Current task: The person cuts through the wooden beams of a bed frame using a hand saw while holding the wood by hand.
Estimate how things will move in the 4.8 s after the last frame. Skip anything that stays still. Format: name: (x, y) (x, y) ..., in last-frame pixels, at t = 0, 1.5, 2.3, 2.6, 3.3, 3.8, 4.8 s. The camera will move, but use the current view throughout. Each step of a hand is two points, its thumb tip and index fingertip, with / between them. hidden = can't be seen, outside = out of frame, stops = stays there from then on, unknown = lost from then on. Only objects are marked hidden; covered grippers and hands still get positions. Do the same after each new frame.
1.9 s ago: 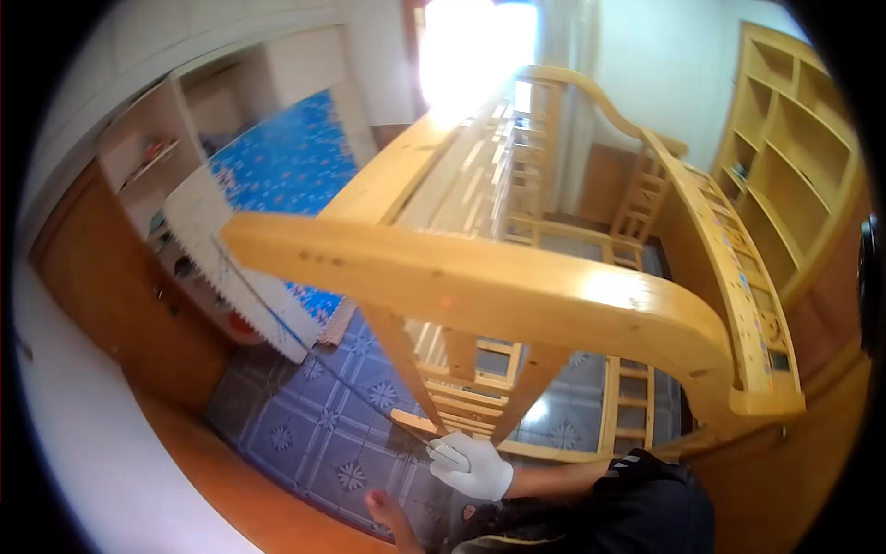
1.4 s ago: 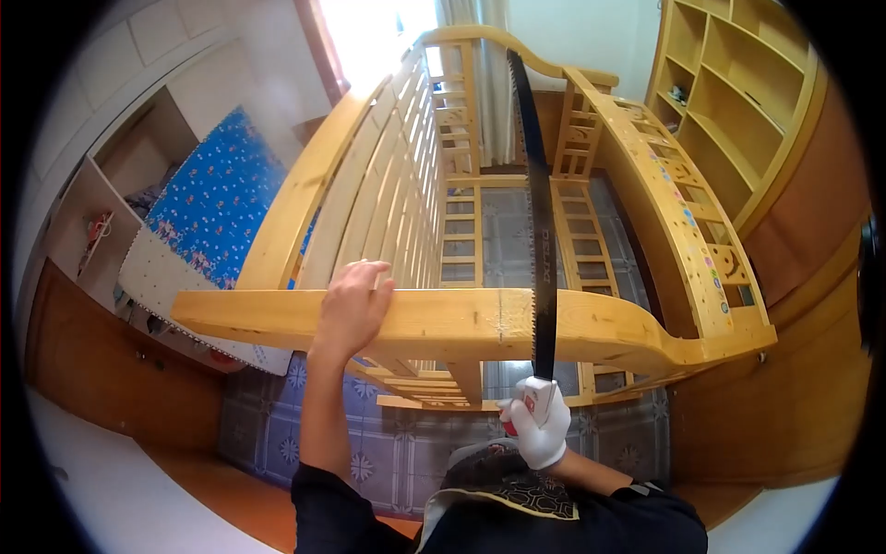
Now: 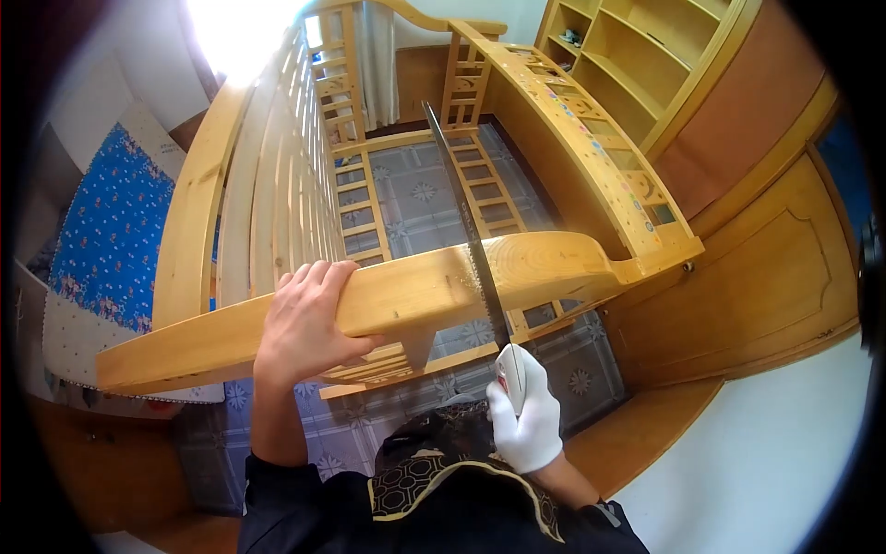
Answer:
hand saw with black blade and red handle: (483, 274) (476, 258) (477, 259) (467, 243) (469, 242) (473, 248) (493, 292)
right hand: (488, 389)/(507, 349) (495, 355)/(517, 328) (495, 358)/(514, 329) (485, 337)/(504, 304) (481, 337)/(503, 300) (488, 348)/(508, 313) (505, 391)/(526, 360)

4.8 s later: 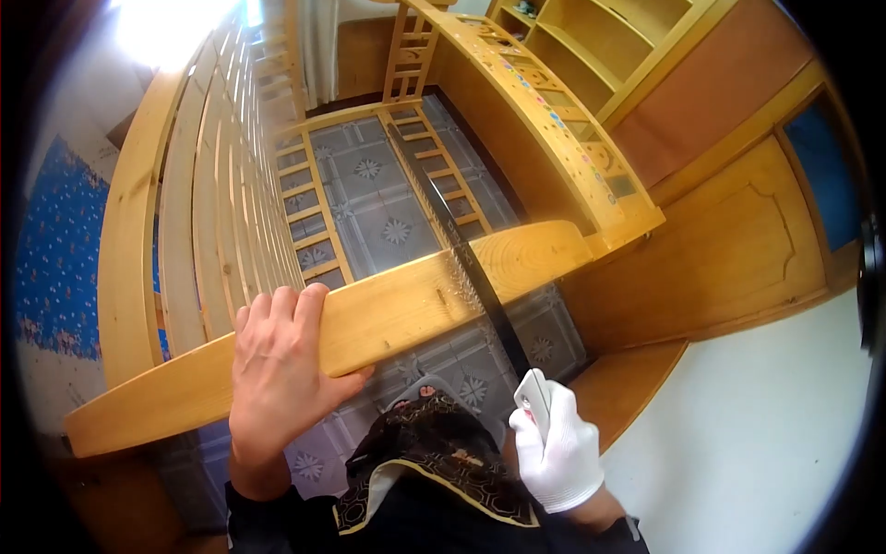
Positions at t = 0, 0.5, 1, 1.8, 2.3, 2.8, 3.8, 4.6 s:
hand saw with black blade and red handle: (490, 302) (474, 273) (474, 273) (570, 296) (667, 279) (668, 259) (504, 284) (492, 308)
left hand: (352, 370)/(320, 300) (350, 369)/(319, 295) (348, 367)/(317, 293) (347, 366)/(315, 292) (367, 386)/(301, 269) (609, 410)/(627, 318) (361, 378)/(329, 267) (360, 375)/(329, 297)
right hand: (514, 409)/(534, 375) (502, 384)/(516, 348) (500, 381)/(517, 346) (575, 420)/(584, 396) (652, 384)/(647, 369) (661, 355)/(655, 342) (543, 399)/(553, 356) (516, 422)/(540, 383)

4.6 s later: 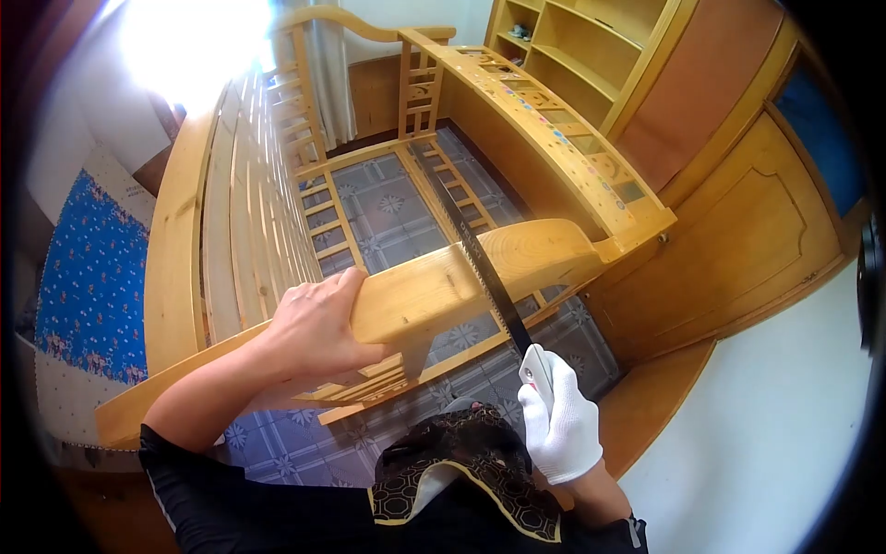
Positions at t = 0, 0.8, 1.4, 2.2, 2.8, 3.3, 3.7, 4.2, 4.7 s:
hand saw with black blade and red handle: (494, 287) (500, 290) (498, 292) (502, 293) (489, 278) (478, 261) (480, 261) (479, 258) (466, 241)
right hand: (526, 390)/(544, 351) (534, 390)/(549, 350) (533, 390)/(549, 350) (535, 389)/(548, 350) (520, 376)/(536, 336) (509, 355)/(525, 316) (512, 355)/(526, 314) (506, 350)/(521, 312) (496, 334)/(512, 296)

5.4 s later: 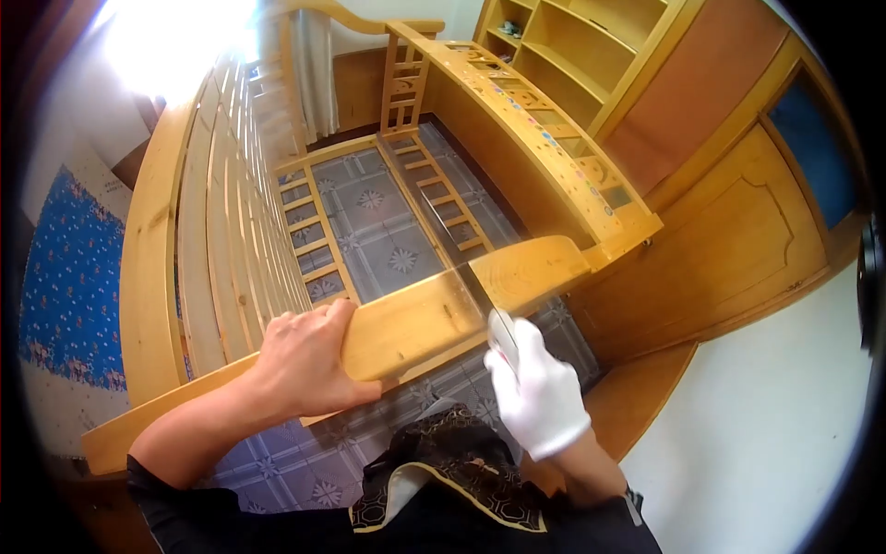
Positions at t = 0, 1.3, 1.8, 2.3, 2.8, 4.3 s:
hand saw with black blade and red handle: (461, 266) (489, 309) (489, 310) (475, 290) (484, 307) (475, 289)
right hand: (492, 358)/(510, 328) (520, 413)/(537, 375) (517, 408)/(535, 372) (504, 389)/(524, 363) (512, 409)/(534, 386) (506, 396)/(524, 381)

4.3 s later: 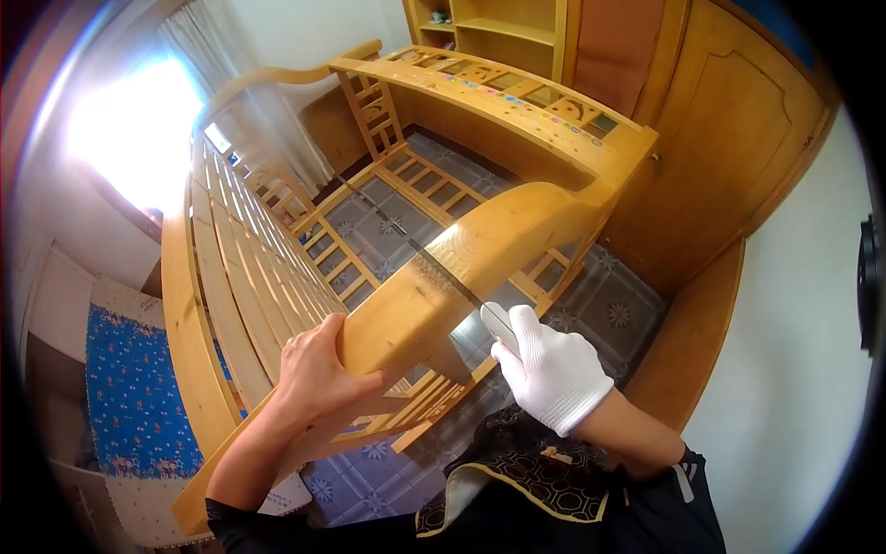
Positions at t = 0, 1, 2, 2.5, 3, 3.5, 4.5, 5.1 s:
hand saw with black blade and red handle: (433, 263) (438, 263) (440, 268) (425, 254) (415, 246) (491, 166) (585, 160) (631, 153)
left hand: (382, 376)/(350, 340) (382, 377)/(350, 340) (381, 372)/(345, 342) (383, 378)/(349, 341) (378, 375)/(345, 339) (385, 377)/(345, 321) (402, 375)/(363, 294) (557, 284)/(509, 237)
right hand: (501, 353)/(517, 333) (500, 354)/(521, 335) (501, 353)/(528, 334) (490, 336)/(506, 316) (470, 321)/(492, 300) (557, 290)/(565, 265) (627, 256)/(623, 241) (657, 247)/(649, 239)

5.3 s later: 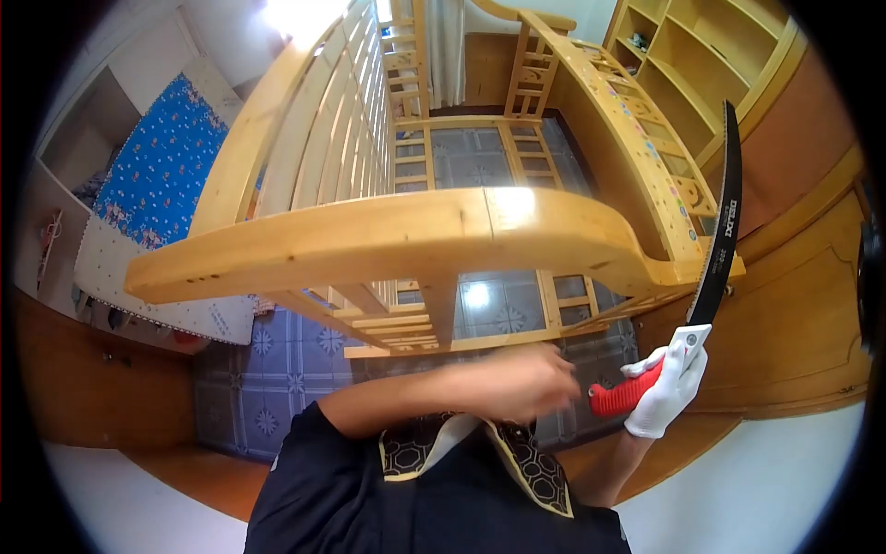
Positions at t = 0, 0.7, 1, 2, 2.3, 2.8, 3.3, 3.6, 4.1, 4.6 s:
hand saw with black blade and red handle: (718, 260) (546, 216) (565, 256) (507, 258) (500, 242) (496, 227) (487, 189) (486, 177) (507, 161) (503, 246)
left hand: (564, 405)/(569, 399) (395, 254)/(399, 189) (397, 260)/(396, 197) (398, 258)/(394, 207) (393, 260)/(392, 212) stops
right hand: (680, 344)/(678, 335) (554, 343)/(569, 318) (550, 366)/(564, 344) (504, 377)/(535, 350) (493, 351)/(527, 326) (492, 327)/(522, 314) (489, 270)/(514, 257) (484, 261)/(511, 245) (503, 273)/(530, 259) (493, 360)/(523, 343)

